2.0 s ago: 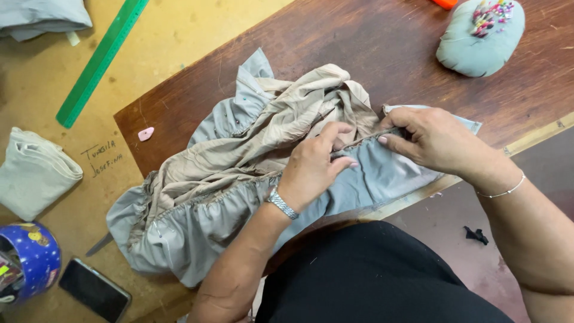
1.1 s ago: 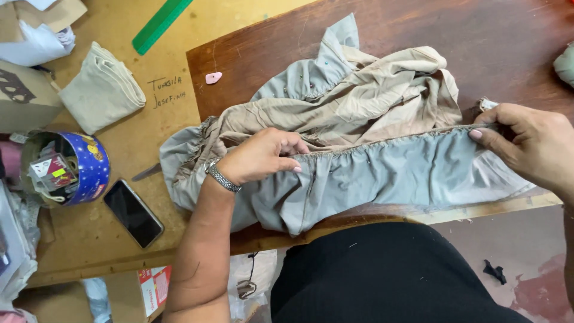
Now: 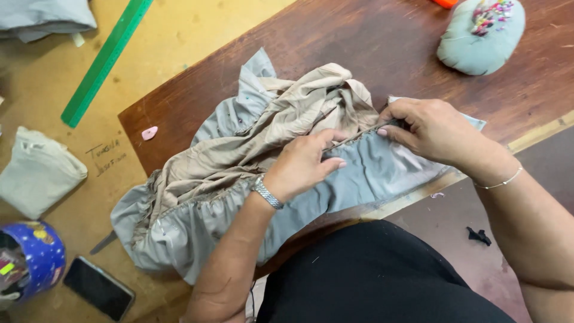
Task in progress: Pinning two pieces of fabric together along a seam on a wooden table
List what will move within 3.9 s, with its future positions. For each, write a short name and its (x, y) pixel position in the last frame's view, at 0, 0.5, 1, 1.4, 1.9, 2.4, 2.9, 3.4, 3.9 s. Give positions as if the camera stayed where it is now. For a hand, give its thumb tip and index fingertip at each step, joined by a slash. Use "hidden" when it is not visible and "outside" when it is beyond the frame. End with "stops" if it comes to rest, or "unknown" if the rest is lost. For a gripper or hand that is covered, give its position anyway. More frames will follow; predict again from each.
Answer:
beige fabric with grey ruffle: (274, 169) (271, 165) (266, 166) (269, 167) (270, 165) (269, 166) (270, 166) (264, 167) (259, 172)
left hand: (345, 165)/(349, 141) (281, 188)/(283, 173) (265, 185)/(269, 174) (272, 192)/(277, 178) (275, 184)/(279, 178) (272, 183)/(275, 179) (271, 182)/(274, 179) (235, 205)/(236, 190) (240, 209)/(244, 195)
right hand: (380, 133)/(383, 125) (374, 133)/(369, 110) (301, 173)/(298, 161) (302, 175)/(303, 166) (297, 178)/(298, 169) (300, 170)/(303, 164) (307, 164)/(308, 157) (319, 159)/(325, 150) (260, 195)/(250, 176)

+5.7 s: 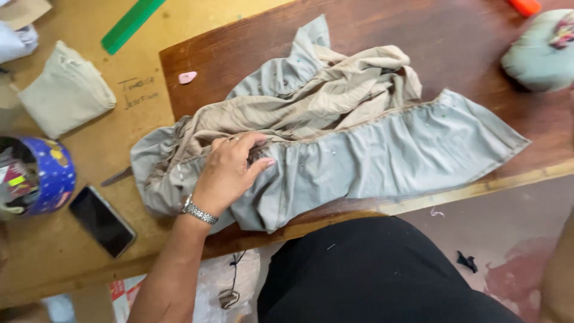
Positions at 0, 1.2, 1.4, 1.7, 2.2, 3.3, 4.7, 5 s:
beige fabric with grey ruffle: (305, 139) (305, 138) (310, 136) (312, 135) (316, 136) (316, 132) (311, 136) (313, 138)
left hand: (271, 164)/(266, 141) (409, 140)/(423, 111) (414, 142)/(429, 109) (408, 150)/(393, 130) (416, 130)/(405, 126) (421, 126)/(427, 121) (420, 131)/(421, 126) (420, 130)/(421, 129)
right hand: (531, 107)/(527, 103) (473, 111)/(473, 108) (472, 111)/(473, 109) (475, 112)/(475, 110) (479, 116)/(477, 112) (426, 121)/(442, 111) (561, 51)/(570, 46) (563, 52)/outside

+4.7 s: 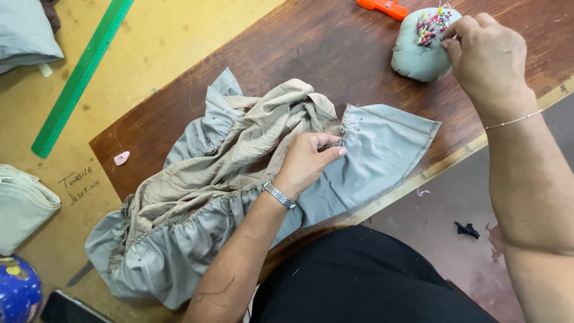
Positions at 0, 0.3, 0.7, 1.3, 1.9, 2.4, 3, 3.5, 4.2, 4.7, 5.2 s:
sewing pin: (442, 41) (441, 43) (369, 155) (362, 156) (354, 161) (349, 159) (346, 159) hidden hidden hidden hidden
left hand: (346, 150)/(346, 145) (345, 149)/(347, 147) (344, 146)/(343, 140) (343, 148)/(344, 141) (344, 147)/(345, 139) (345, 149)/(348, 139) (342, 151)/(349, 142) (304, 191)/(307, 164) (324, 172)/(319, 168) (340, 161)/(335, 162) (342, 162)/(333, 164)
right hand: (447, 42)/(452, 36) (447, 44)/(459, 40) (370, 161)/(379, 157) (364, 156)/(376, 159) (359, 165)/(371, 164) (355, 169)/(364, 167) (353, 166)/(360, 156) (354, 152)/(348, 145) (349, 155)/(348, 150) stops

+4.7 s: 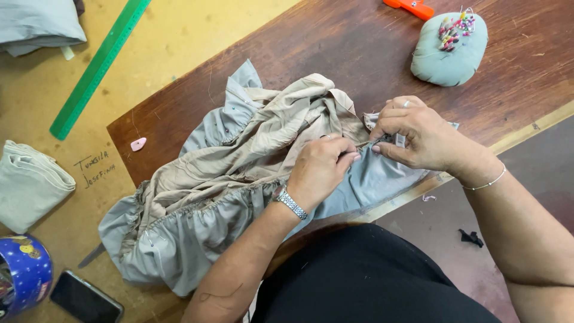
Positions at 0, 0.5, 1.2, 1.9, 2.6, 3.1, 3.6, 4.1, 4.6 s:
beige fabric with grey ruffle: (260, 178) (260, 178) (261, 178) (256, 182) (252, 175) (238, 185) stops
left hand: (359, 155)/(354, 157) (362, 157)/(352, 158) (352, 162)/(339, 164) (242, 217)/(240, 207) (219, 194)/(221, 184) (236, 192)/(238, 183) (230, 192)/(238, 177) (231, 193)/(229, 173) (229, 194)/(229, 175)
right hand: (372, 149)/(369, 143) (373, 151)/(371, 144) (372, 154)/(371, 146) (371, 146)/(375, 138) (355, 147)/(354, 131) (250, 189)/(251, 170) (250, 192)/(252, 177) (245, 198)/(247, 184) (246, 192)/(247, 187)

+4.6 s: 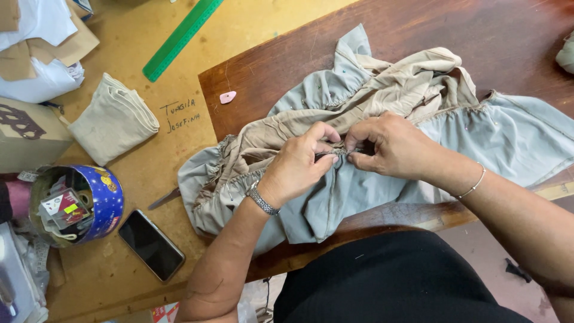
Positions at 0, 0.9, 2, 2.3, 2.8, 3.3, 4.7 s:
left hand: (333, 159)/(338, 139) (337, 157)/(339, 143) (362, 155)/(365, 133) (359, 155)/(364, 134) (364, 156)/(380, 137) (376, 156)/(385, 129) (390, 154)/(405, 133)
right hand: (348, 161)/(350, 156) (359, 158)/(363, 150) (373, 152)/(378, 145) (392, 154)/(387, 137) (411, 147)/(405, 131) (459, 134)/(450, 131) (427, 151)/(430, 142)

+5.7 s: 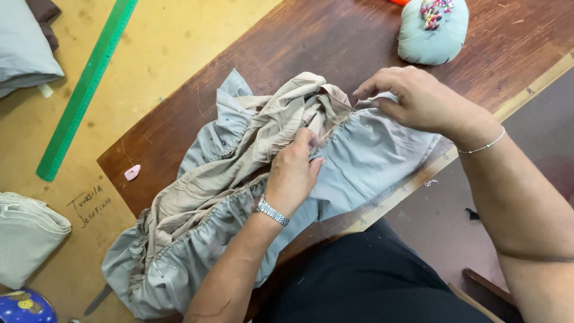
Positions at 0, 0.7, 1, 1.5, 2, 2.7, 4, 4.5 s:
left hand: (322, 162)/(316, 145) (325, 164)/(312, 148) (340, 154)/(322, 146) (331, 150)/(327, 146) (343, 143)/(340, 142) (338, 147)/(335, 143) (310, 167)/(309, 162) (307, 176)/(296, 166)
right hand: (370, 106)/(360, 96) (333, 143)/(338, 133) (336, 146)/(346, 139) (354, 140)/(372, 130) (357, 136)/(361, 134) (344, 139)/(352, 135) (333, 147)/(338, 140) (329, 150)/(337, 141)

